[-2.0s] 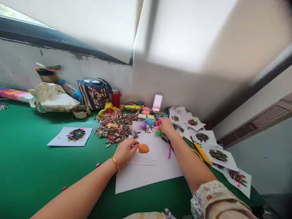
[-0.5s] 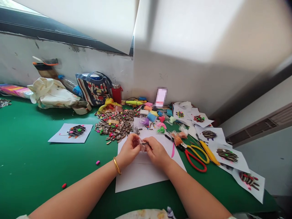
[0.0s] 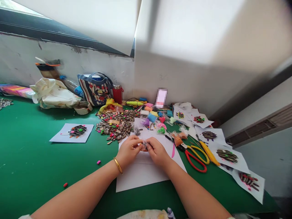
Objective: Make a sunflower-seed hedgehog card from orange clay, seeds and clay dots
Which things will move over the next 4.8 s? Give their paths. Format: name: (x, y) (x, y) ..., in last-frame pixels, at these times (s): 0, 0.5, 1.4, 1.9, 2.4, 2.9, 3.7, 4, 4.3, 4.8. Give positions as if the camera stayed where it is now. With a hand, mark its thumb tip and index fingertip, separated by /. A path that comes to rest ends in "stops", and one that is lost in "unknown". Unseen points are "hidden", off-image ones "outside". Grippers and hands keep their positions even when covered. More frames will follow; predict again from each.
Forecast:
small plastic bag of black clay: (144, 145) (144, 146) (143, 148) (144, 147) (143, 147) (151, 145) (162, 132) stops
left hand: (143, 145)/(144, 144) (142, 145)/(141, 148) (143, 147)/(141, 151) (142, 146)/(142, 148) (141, 146)/(140, 150) (142, 146)/(142, 147) (144, 141)/(143, 146) (144, 142)/(144, 146) (142, 141)/(141, 146) (142, 140)/(140, 143)
right hand: (147, 145)/(144, 146) (147, 147)/(145, 148) (144, 149)/(141, 147) (147, 148)/(144, 147) (146, 148)/(144, 149) (150, 144)/(148, 145) (143, 144)/(142, 144) (144, 144)/(143, 145) (143, 142)/(143, 144) (147, 141)/(148, 141)

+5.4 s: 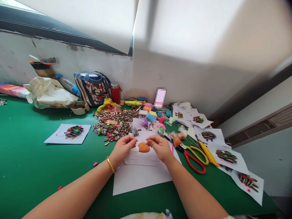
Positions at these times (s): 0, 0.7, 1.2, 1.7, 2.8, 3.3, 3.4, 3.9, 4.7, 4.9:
right hand: (148, 141)/(147, 141) (150, 139)/(147, 140) (149, 141)/(150, 142) (150, 140)/(147, 138) (149, 140)/(149, 141) (150, 140)/(148, 138) (150, 139)/(148, 137) (147, 143)/(145, 141) (139, 148)/(137, 148) (139, 149)/(136, 149)

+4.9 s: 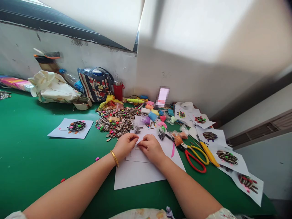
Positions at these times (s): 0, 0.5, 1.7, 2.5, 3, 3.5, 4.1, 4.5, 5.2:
small plastic bag of black clay: (162, 134) (162, 134) (162, 134) (161, 133) (161, 132) (145, 141) (139, 144) (154, 134) (155, 134)
left hand: (137, 139)/(139, 139) (137, 139)/(139, 139) (142, 141)/(140, 137) (142, 138)/(141, 142) (141, 136)/(140, 139) (145, 144)/(143, 138) (141, 139)/(139, 139) (142, 139)/(143, 137) (139, 136)/(140, 135)
right hand: (140, 146)/(137, 145) (144, 145)/(140, 147) (143, 143)/(141, 140) (162, 129)/(160, 128) (161, 131)/(158, 131) (149, 139)/(147, 138) (143, 147)/(139, 140) (158, 132)/(156, 130) (184, 137)/(180, 132)

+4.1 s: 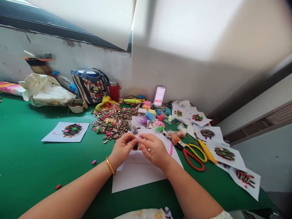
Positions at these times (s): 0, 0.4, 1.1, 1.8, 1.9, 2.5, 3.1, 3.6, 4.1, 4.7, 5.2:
small plastic bag of black clay: (136, 145) (152, 134) stops
small plastic bag of pink clay: (160, 124) (160, 124) (160, 124) (160, 124) (160, 124) (160, 124) (164, 122) (142, 141) (143, 141) stops
small crumpled clear plastic bag: (181, 133) (181, 133) (180, 129) (168, 128) (158, 126) (159, 136) (159, 136) hidden hidden hidden hidden
right hand: (141, 148)/(136, 141) (155, 132)/(153, 130) (181, 136)/(177, 131) (168, 127)/(167, 124) (164, 131)/(164, 127) (167, 127)/(163, 121) (166, 125)/(166, 122) (140, 147)/(140, 137) (144, 143)/(142, 139) (142, 144)/(140, 138) (140, 147)/(140, 141)

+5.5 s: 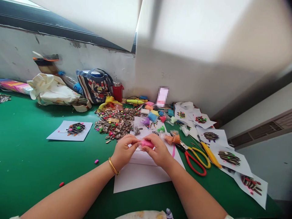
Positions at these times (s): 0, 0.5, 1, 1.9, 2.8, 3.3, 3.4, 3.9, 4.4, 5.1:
small plastic bag of pink clay: (146, 144) (147, 145) (147, 146) (146, 146) (160, 135) (160, 138) (160, 138) (165, 138) stops
left hand: (140, 143)/(141, 143) (139, 143)/(139, 145) (140, 142)/(140, 144) (140, 141)/(140, 140) (139, 137)/(140, 136) (140, 140)/(141, 137) (140, 138)/(141, 137) (136, 134)/(135, 139) stops
right hand: (143, 147)/(143, 142) (143, 147)/(142, 143) (143, 146)/(143, 143) (145, 144)/(143, 141) (164, 136)/(161, 130) (158, 136)/(153, 131) (158, 137)/(153, 131) (146, 156)/(144, 138) (147, 151)/(145, 138) (144, 151)/(139, 144)

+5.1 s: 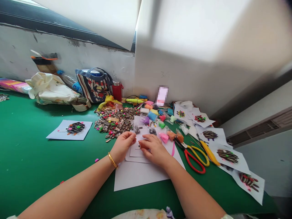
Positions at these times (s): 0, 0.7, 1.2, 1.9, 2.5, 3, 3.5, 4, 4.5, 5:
right hand: (143, 149)/(139, 143) (144, 147)/(139, 142) (154, 143)/(147, 138) (155, 146)/(147, 142) (150, 146)/(154, 144) (143, 147)/(150, 143) (147, 143)/(143, 141) (150, 141)/(146, 137) (150, 141)/(146, 137) (147, 157)/(148, 138)

